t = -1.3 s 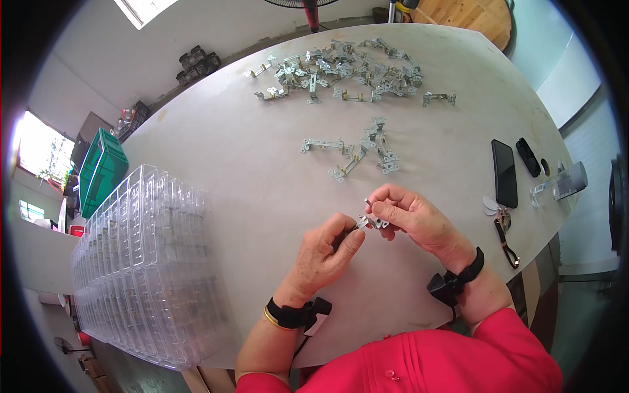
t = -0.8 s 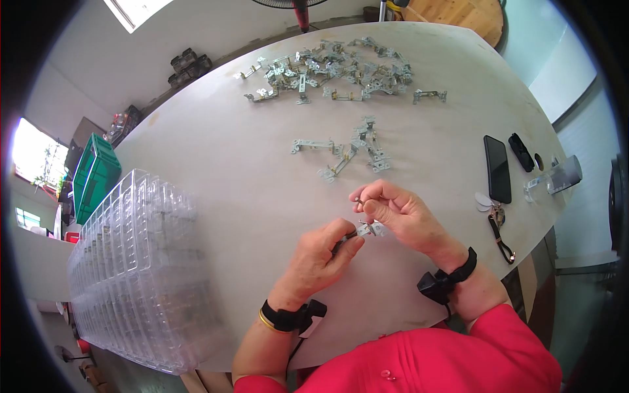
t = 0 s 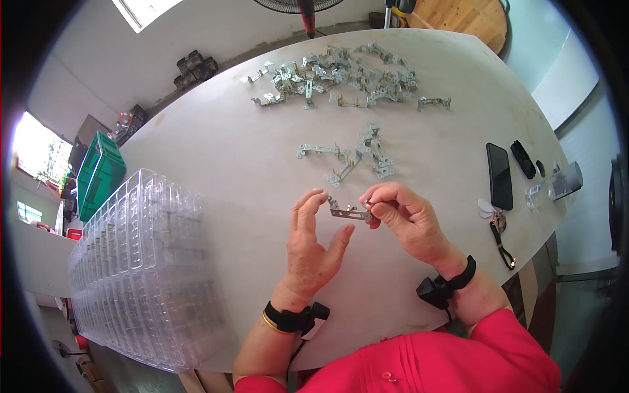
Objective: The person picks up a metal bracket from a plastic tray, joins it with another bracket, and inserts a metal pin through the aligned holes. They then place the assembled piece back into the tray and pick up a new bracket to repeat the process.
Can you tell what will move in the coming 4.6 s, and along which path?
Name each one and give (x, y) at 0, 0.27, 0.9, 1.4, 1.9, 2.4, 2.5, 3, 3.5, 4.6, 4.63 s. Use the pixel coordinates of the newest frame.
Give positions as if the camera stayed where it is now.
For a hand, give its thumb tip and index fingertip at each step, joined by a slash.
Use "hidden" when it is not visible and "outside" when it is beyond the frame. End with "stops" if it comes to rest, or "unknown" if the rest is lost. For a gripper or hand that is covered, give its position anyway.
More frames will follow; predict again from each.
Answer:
silver metal bracket: (348, 211) (344, 212) (333, 228) (340, 217) (342, 221) (342, 230) (354, 233) (331, 226) (346, 224) (348, 233) (346, 231)
thin metal pin: (369, 204) (360, 223) (337, 245) (351, 216) (349, 216) (351, 219) (354, 214) (354, 212) (352, 215) (363, 205) (362, 207)
left hand: (344, 216)/(327, 198) (331, 212)/(338, 214) (321, 211)/(327, 209) (329, 214)/(334, 215) (339, 222)/(337, 220) (351, 229)/(345, 224) (355, 233)/(350, 229) (324, 214)/(329, 216) (337, 221)/(339, 221) (358, 234)/(345, 225) (358, 234)/(345, 225)
right hand: (376, 209)/(370, 205) (369, 225)/(367, 220) (352, 250)/(351, 247) (361, 223)/(361, 226) (362, 221)/(361, 215) (359, 224)/(360, 225) (361, 220)/(362, 221) (362, 217)/(362, 220) (361, 220)/(362, 221) (367, 210)/(363, 211) (366, 212)/(362, 213)

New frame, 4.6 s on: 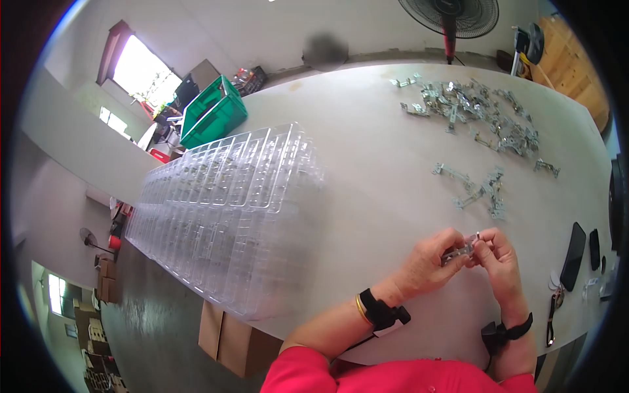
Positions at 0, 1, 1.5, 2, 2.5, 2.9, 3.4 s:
silver metal bracket: (458, 252) (472, 255) (462, 233) (470, 232) (471, 237) (456, 229) (455, 244)
thin metal pin: (478, 236) (492, 230) (472, 239) (468, 244) (464, 251) (467, 241) (481, 228)
left hand: (466, 258)/(459, 246) (464, 255)/(466, 257) (453, 234)/(456, 232) (458, 243)/(458, 233) (461, 247)/(457, 237) (445, 227)/(446, 236) (447, 239)/(443, 248)
right hand: (479, 241)/(475, 241) (492, 235)/(488, 235) (478, 247)/(475, 250) (475, 251)/(474, 252) (469, 256)/(468, 258) (473, 249)/(471, 256) (484, 234)/(480, 243)

